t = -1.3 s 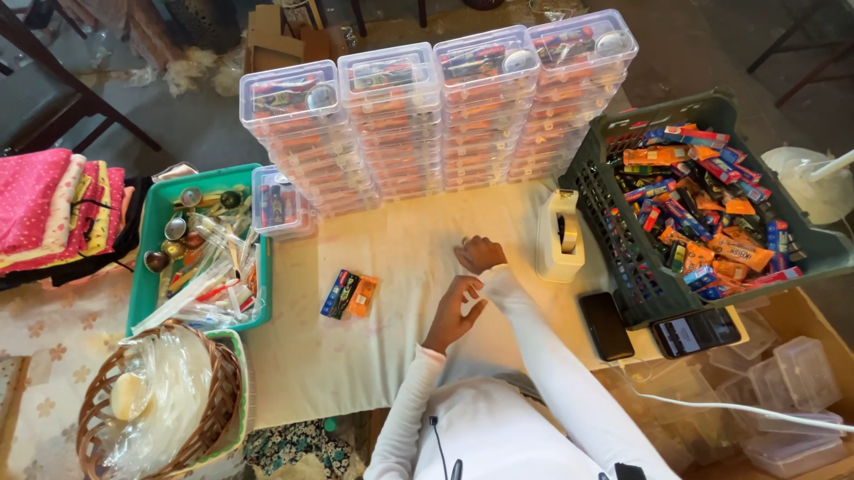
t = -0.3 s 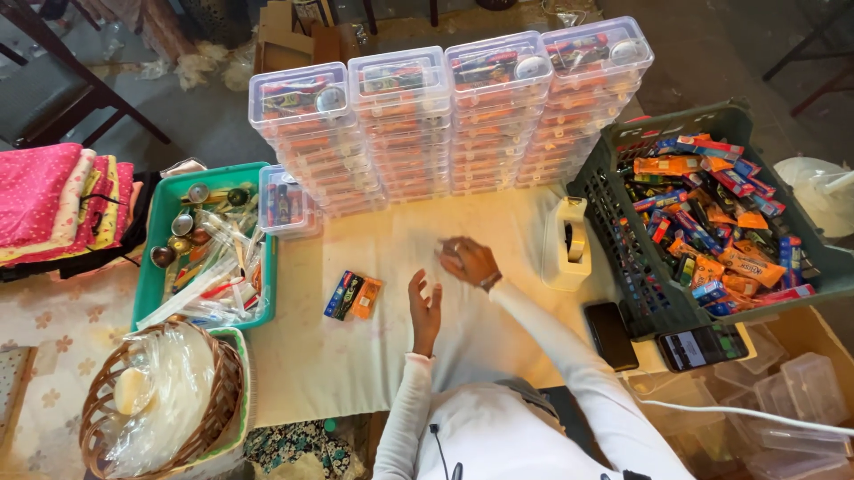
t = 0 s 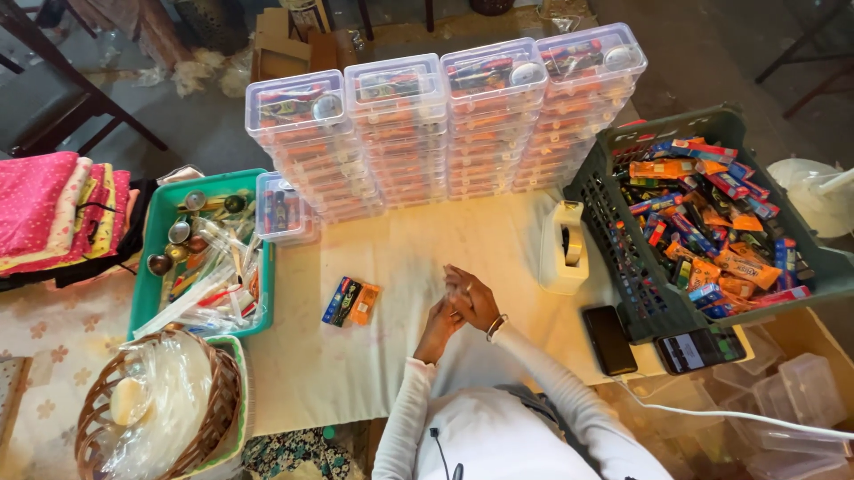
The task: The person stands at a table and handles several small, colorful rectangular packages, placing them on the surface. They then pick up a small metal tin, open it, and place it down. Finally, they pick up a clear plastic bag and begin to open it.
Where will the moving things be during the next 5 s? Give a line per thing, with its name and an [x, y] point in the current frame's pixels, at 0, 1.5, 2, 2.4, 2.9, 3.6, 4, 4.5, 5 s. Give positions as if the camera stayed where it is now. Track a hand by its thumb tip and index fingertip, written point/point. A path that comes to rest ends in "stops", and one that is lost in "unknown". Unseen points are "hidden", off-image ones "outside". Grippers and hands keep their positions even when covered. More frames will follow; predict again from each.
small round dark green tin with silver lid: hidden [451, 269] [417, 266] [361, 258] [391, 239] hidden hidden [447, 299] [432, 276]
small brown wiping cloth: [452, 281] [465, 265] [396, 351] [405, 341] [409, 317] [451, 271] [450, 271] [450, 272] [442, 285]
left hand: [447, 294]/[457, 288] [441, 268]/[447, 262] [426, 257]/[421, 258] [383, 241]/[367, 240] [398, 228]/[392, 228] [430, 285]/[447, 271] [421, 287]/[450, 281] [436, 288]/[454, 278] [465, 299]/[433, 266]
right hand: [452, 295]/[458, 287] [459, 260]/[462, 247] [397, 360]/[382, 353] [400, 345]/[400, 342] [399, 324]/[405, 321] [447, 269]/[444, 268] [432, 291]/[439, 291] [447, 261]/[444, 281] [453, 268]/[446, 270]

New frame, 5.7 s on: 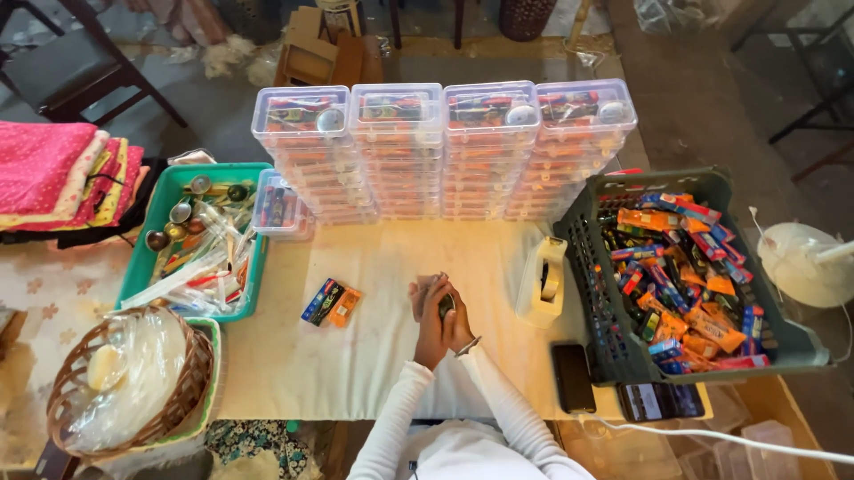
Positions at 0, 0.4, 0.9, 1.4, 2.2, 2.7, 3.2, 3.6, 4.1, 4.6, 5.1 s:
small round dark green tin with silver lid: [446, 304] [427, 296] [421, 284] [416, 274] [411, 258] [414, 276] [416, 263] [448, 282] [438, 289] [429, 296] [426, 300]
small brown wiping cloth: [424, 292] [437, 287] [409, 295] [438, 290] [417, 310] [417, 305] [445, 288] [452, 273] [431, 291] [437, 308] [452, 284]
left hand: [449, 306]/[447, 287] [431, 295]/[426, 283] [408, 287]/[424, 296] [404, 268]/[415, 268] [395, 253]/[412, 252] [414, 264]/[413, 262] [398, 260]/[415, 257] [447, 290]/[449, 270] [437, 299]/[442, 297] [433, 306]/[429, 278] [434, 309]/[426, 295]
right hand: [451, 283]/[434, 275] [440, 289]/[428, 281] [419, 303]/[412, 288] [437, 281]/[433, 280] [402, 316]/[405, 311] [405, 308]/[411, 302] [431, 293]/[433, 285] [467, 271]/[452, 259] [430, 285]/[423, 282] [446, 275]/[436, 283] [439, 280]/[452, 278]

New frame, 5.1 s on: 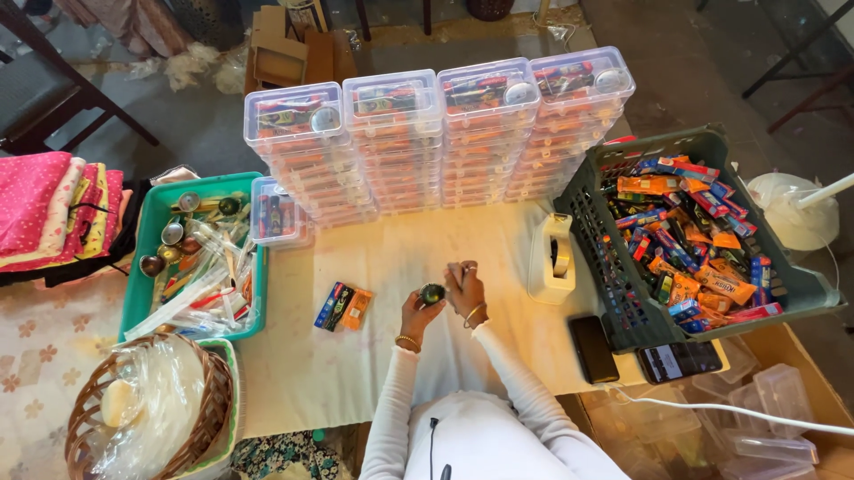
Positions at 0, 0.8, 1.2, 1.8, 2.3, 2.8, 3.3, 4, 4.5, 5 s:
small round dark green tin with silver lid: [432, 293] [433, 289] [433, 286] [397, 226] [390, 229] [357, 241] [384, 252] [429, 272] hidden hidden
small brown wiping cloth: [458, 273] [448, 277] [443, 280] [435, 285] [418, 300] [408, 329] [393, 339] [442, 290] hidden hidden
left hand: [441, 301]/[432, 288] [456, 299]/[455, 278] [418, 279]/[436, 266] [401, 222]/[390, 208] [392, 220]/[385, 213] [339, 243]/[348, 230] [386, 231]/[372, 220] [406, 267]/[423, 252] [434, 292]/[426, 275] [436, 280]/[448, 265]
right hand: [445, 271]/[456, 268] [462, 259]/[444, 270] [433, 275]/[432, 266] [432, 278]/[432, 276] [408, 299]/[412, 277] [397, 322]/[410, 330] [383, 347]/[392, 340] [428, 285]/[439, 275] [401, 333]/[395, 328] [427, 293]/[421, 275]

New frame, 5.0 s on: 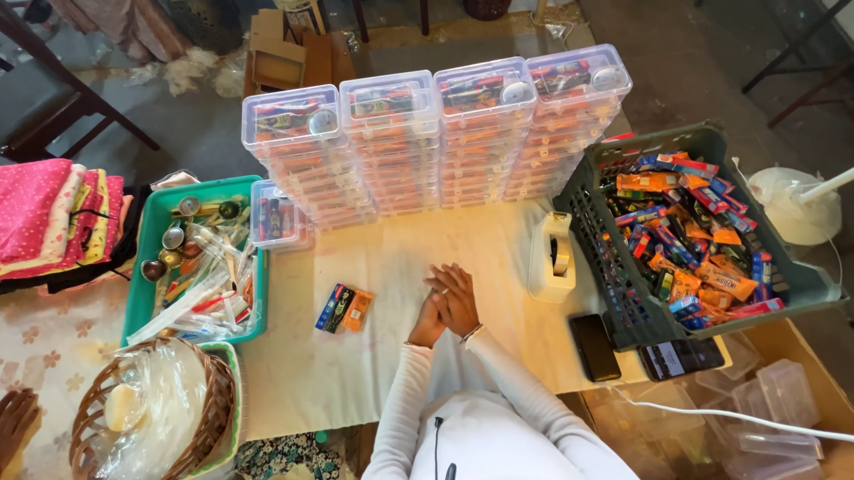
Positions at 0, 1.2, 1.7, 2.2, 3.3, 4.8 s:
small round dark green tin with silver lid: hidden hidden [371, 272] [376, 268] [444, 272] [376, 315]
small brown wiping cloth: hidden [453, 310] [411, 371] [392, 430] hidden [470, 309]
left hand: [440, 285]/[452, 269] [446, 300]/[451, 280] [380, 262]/[367, 258] [387, 262]/[370, 254] [472, 306]/[472, 298] [388, 315]/[374, 303]
right hand: [431, 298]/[425, 279] [455, 290]/[445, 288] [406, 395]/[406, 388] [397, 460]/[389, 453] [439, 275]/[447, 266] [456, 321]/[469, 292]

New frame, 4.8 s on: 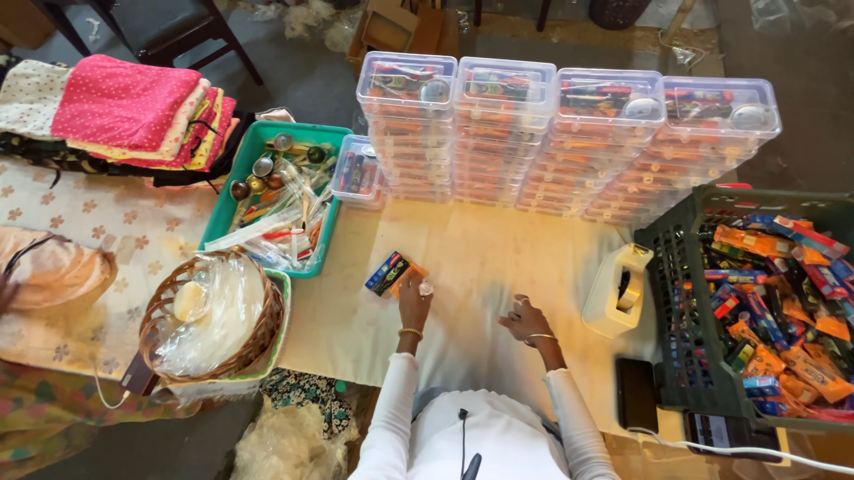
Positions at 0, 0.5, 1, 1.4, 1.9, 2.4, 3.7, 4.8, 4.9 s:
small brown wiping cloth: [516, 311] [523, 295] [525, 284] stops
small clear plastic bag: hidden hidden hidden hidden hidden [224, 274] [465, 294] [482, 301] [483, 305]
left hand: [432, 292]/[422, 277] [402, 305]/[392, 284] [246, 299]/[231, 295] [247, 289]/[236, 294] [216, 274]/[170, 260] [239, 278]/[222, 282] [444, 275]/[447, 284] [470, 285]/[463, 281] [474, 287]/[467, 284]
right hand: [498, 318]/[519, 294] [512, 325]/[529, 296] [498, 332]/[505, 316] [502, 335]/[510, 317] [502, 339]/[515, 316] [493, 339]/[506, 315] [483, 275]/[470, 279] [511, 282]/[520, 285] [509, 283]/[518, 276]

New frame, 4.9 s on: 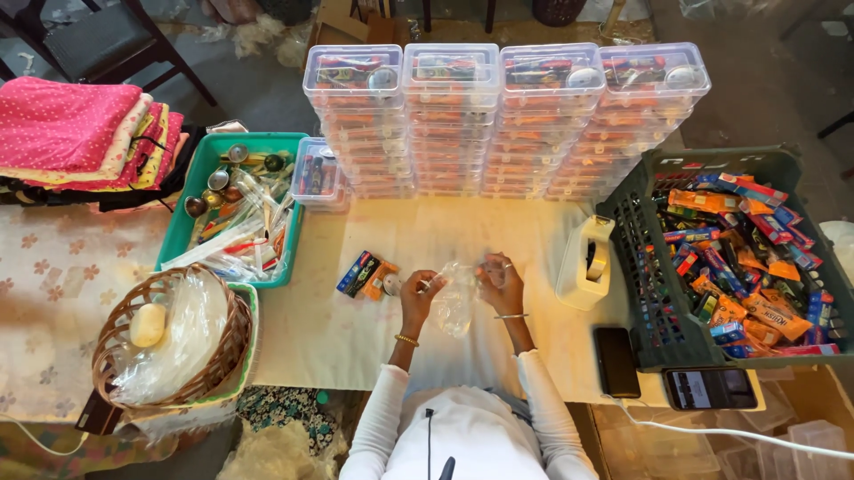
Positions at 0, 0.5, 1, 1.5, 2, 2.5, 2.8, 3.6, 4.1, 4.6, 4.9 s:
small clear plastic bag: [455, 295] [459, 297] [462, 294] [453, 279] [437, 281] [443, 281] [449, 283] [450, 285] [444, 291] [449, 307] [453, 296]
left hand: [444, 279]/[437, 278] [454, 290]/[445, 286] [458, 296]/[447, 289] [432, 283]/[435, 285] [414, 278]/[416, 285] [418, 276]/[412, 289] [423, 279]/[427, 294] [440, 302]/[430, 290] [441, 310]/[432, 316] [433, 307]/[435, 305] [437, 296]/[433, 293]
right hand: [476, 270]/[484, 263] [467, 275]/[477, 272] [475, 276]/[477, 275] [497, 257]/[487, 261] [470, 283]/[463, 271] [463, 310]/[463, 304] [466, 308]/[466, 303] [438, 300]/[438, 281] [444, 306]/[452, 273] [455, 285]/[470, 260] [465, 278]/[469, 276]

